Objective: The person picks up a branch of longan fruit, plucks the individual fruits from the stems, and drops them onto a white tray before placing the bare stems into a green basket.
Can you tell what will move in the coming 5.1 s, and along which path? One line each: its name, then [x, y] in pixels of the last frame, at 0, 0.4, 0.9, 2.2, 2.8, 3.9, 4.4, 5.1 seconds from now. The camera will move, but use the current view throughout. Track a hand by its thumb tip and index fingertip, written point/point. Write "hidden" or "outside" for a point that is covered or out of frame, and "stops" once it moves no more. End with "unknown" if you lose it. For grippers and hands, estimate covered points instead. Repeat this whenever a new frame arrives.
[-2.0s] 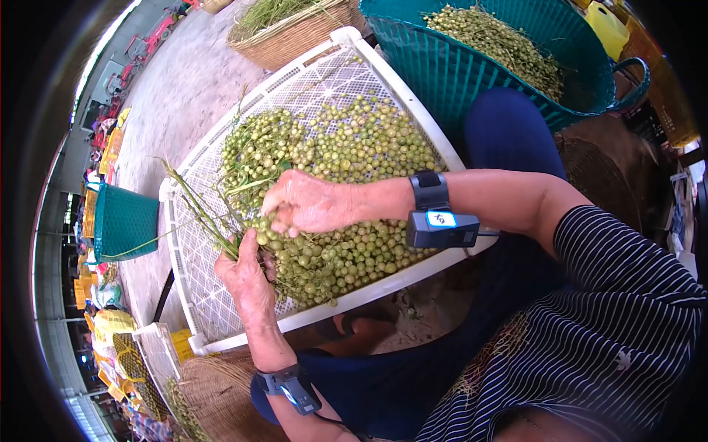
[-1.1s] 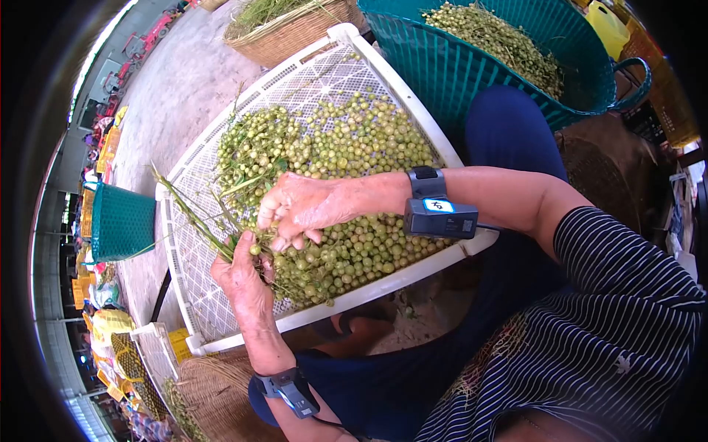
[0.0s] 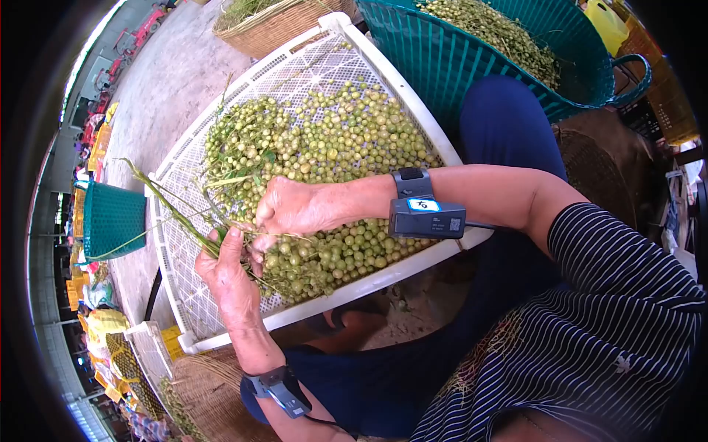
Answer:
long longan branch bunch: [215, 245] [213, 248] [202, 258] [198, 265] [209, 257] [207, 255] [204, 260] [210, 251]
left hand: [234, 225]/[236, 228] [230, 226]/[230, 229] [215, 233]/[219, 234] [190, 240]/[201, 242] [200, 232]/[212, 233] [207, 232]/[216, 232] [204, 235]/[212, 233] [219, 226]/[222, 226]
right hand: [270, 243]/[280, 245] [267, 226]/[282, 223] [285, 196]/[280, 190] [268, 237]/[273, 234] [260, 237]/[264, 230] [267, 218]/[281, 209] [279, 218]/[281, 197] [266, 231]/[272, 221]

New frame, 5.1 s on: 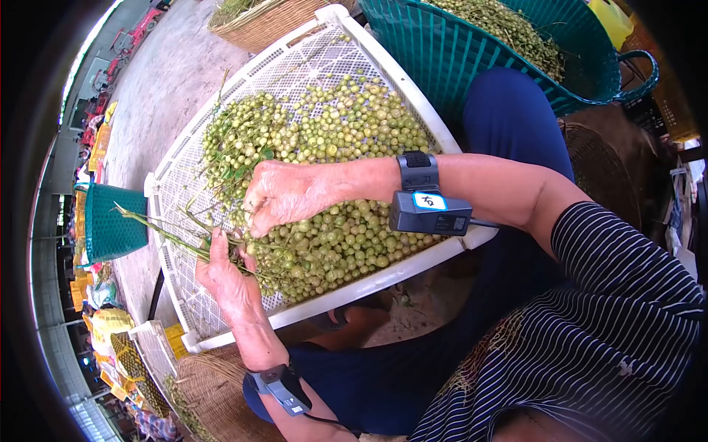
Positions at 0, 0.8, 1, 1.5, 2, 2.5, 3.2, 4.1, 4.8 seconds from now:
long longan branch bunch: [208, 254] [205, 255] [211, 248] [214, 244] [210, 249] [188, 259] [233, 241] [170, 295] [175, 281]
left hand: [217, 229]/[220, 229] [215, 229]/[217, 229] [221, 221]/[222, 221] [226, 216]/[227, 221] [217, 224]/[220, 226] [195, 237]/[196, 238] [248, 226]/[255, 231] [152, 278]/[158, 277] [155, 265]/[161, 266]
right hand: [264, 232]/[270, 222] [254, 212]/[266, 206] [262, 228]/[273, 224] [268, 216]/[270, 215] [267, 214]/[272, 211] [287, 260]/[281, 240] [284, 235]/[296, 219] [259, 202]/[273, 186] [240, 237]/[259, 229]

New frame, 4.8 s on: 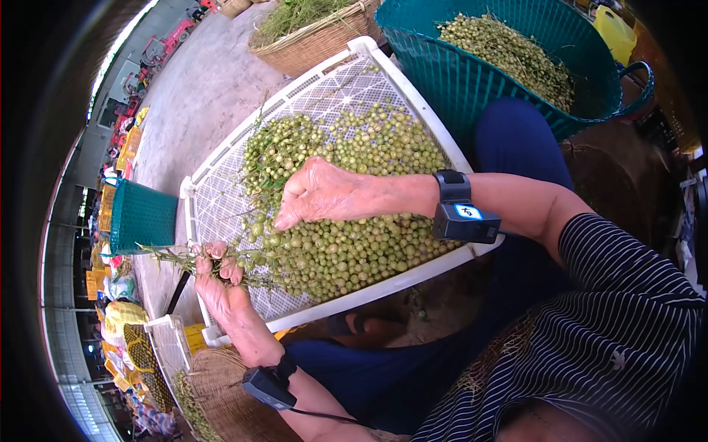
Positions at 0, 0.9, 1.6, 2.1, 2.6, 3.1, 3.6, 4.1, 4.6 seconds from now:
long longan branch bunch: [216, 265] [215, 267] [222, 262] [220, 264] [232, 251] [223, 266] [240, 256] [259, 235] [252, 231]
left hand: [198, 249]/[205, 250] [196, 253]/[205, 255] [203, 248]/[211, 247] [204, 246]/[211, 245] [217, 235]/[227, 235] [206, 249]/[216, 252] [246, 226]/[249, 221] [259, 214]/[272, 219] [259, 213]/[265, 221]
right hand: [286, 227]/[302, 223] [307, 204]/[307, 201] [298, 181]/[302, 191] [289, 242]/[298, 240] [300, 241]/[318, 240] [398, 166]/[393, 165] [624, 155]/[627, 161] [471, 165]/[465, 137] [321, 242]/[321, 230]

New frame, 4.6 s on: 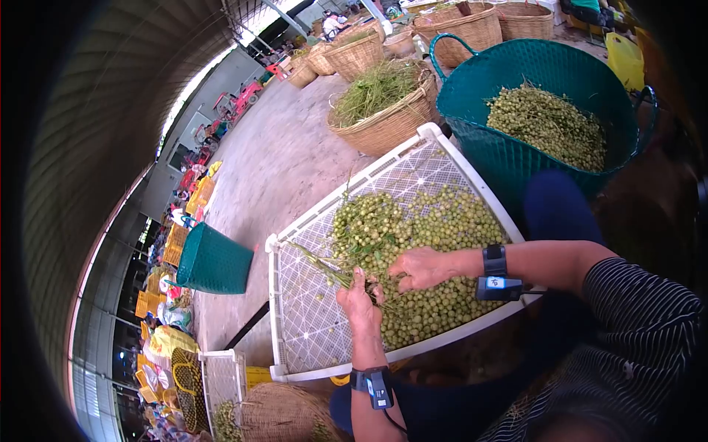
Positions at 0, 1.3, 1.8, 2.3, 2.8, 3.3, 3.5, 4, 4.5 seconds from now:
long longan branch bunch: [350, 281] [330, 291] [339, 284] [331, 287] [347, 280] [338, 284] [334, 285] [356, 277] [366, 274]
left hand: [357, 267]/[361, 274] [328, 277]/[332, 278] [342, 267]/[345, 272] [328, 271]/[336, 278] [353, 264]/[358, 271] [336, 270]/[345, 279] [336, 269]/[347, 278] [363, 259]/[370, 273] [376, 262]/[379, 272]
right hand: [404, 292]/[404, 283] [420, 269]/[417, 263] [406, 280]/[408, 278] [408, 265]/[414, 271] [401, 280]/[399, 287] [405, 268]/[405, 275] [403, 266]/[404, 273] [403, 285]/[407, 291] [400, 277]/[402, 287]

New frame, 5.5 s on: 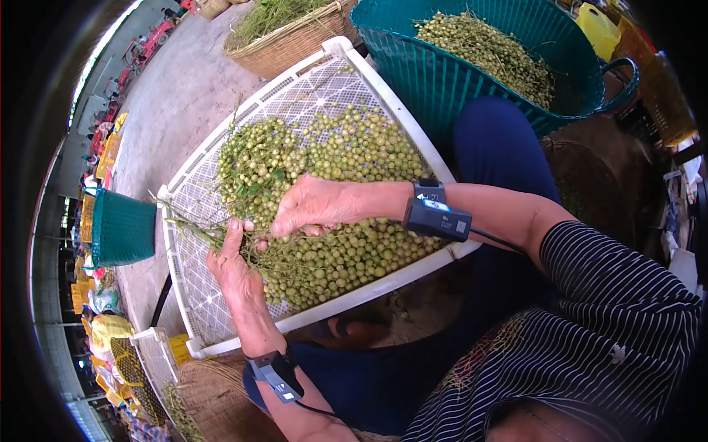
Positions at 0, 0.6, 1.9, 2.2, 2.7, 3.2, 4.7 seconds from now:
long longan branch bunch: [226, 242] [227, 246] [248, 259] [229, 239] [200, 40] hidden hidden
left hand: [235, 220]/[234, 222] [212, 223]/[224, 229] [229, 240]/[246, 230] [242, 255]/[238, 229] [239, 260]/[241, 245] [242, 270]/[248, 264] [238, 239]/[241, 240]
right hand: [280, 232]/[296, 236] [281, 226]/[295, 237] [265, 272]/[258, 249] [266, 256]/[259, 250] [205, 27]/[220, 42] [255, 134]/[255, 136] [263, 216]/[266, 215]

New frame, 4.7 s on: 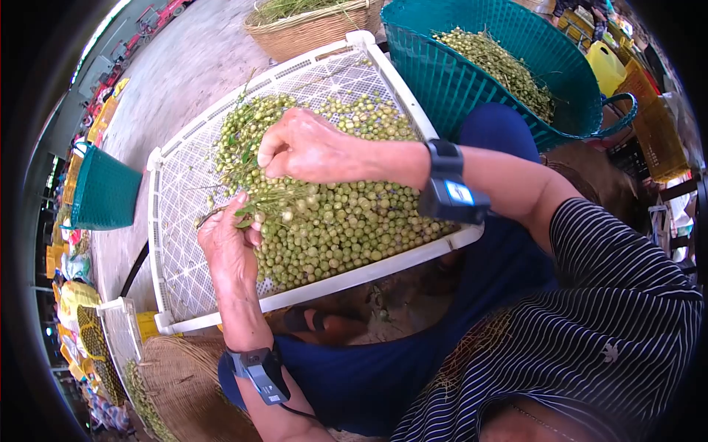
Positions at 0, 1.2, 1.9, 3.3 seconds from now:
small leafy longan sprig: [261, 203] [248, 205] [256, 203] [245, 198]
left hand: [241, 194]/[243, 198] [231, 205]/[233, 195] [240, 205]/[241, 196] [205, 199]/[211, 201]
right hand: [276, 171]/[279, 172] [284, 190]/[279, 195] [284, 213]/[293, 206] [294, 132]/[292, 145]

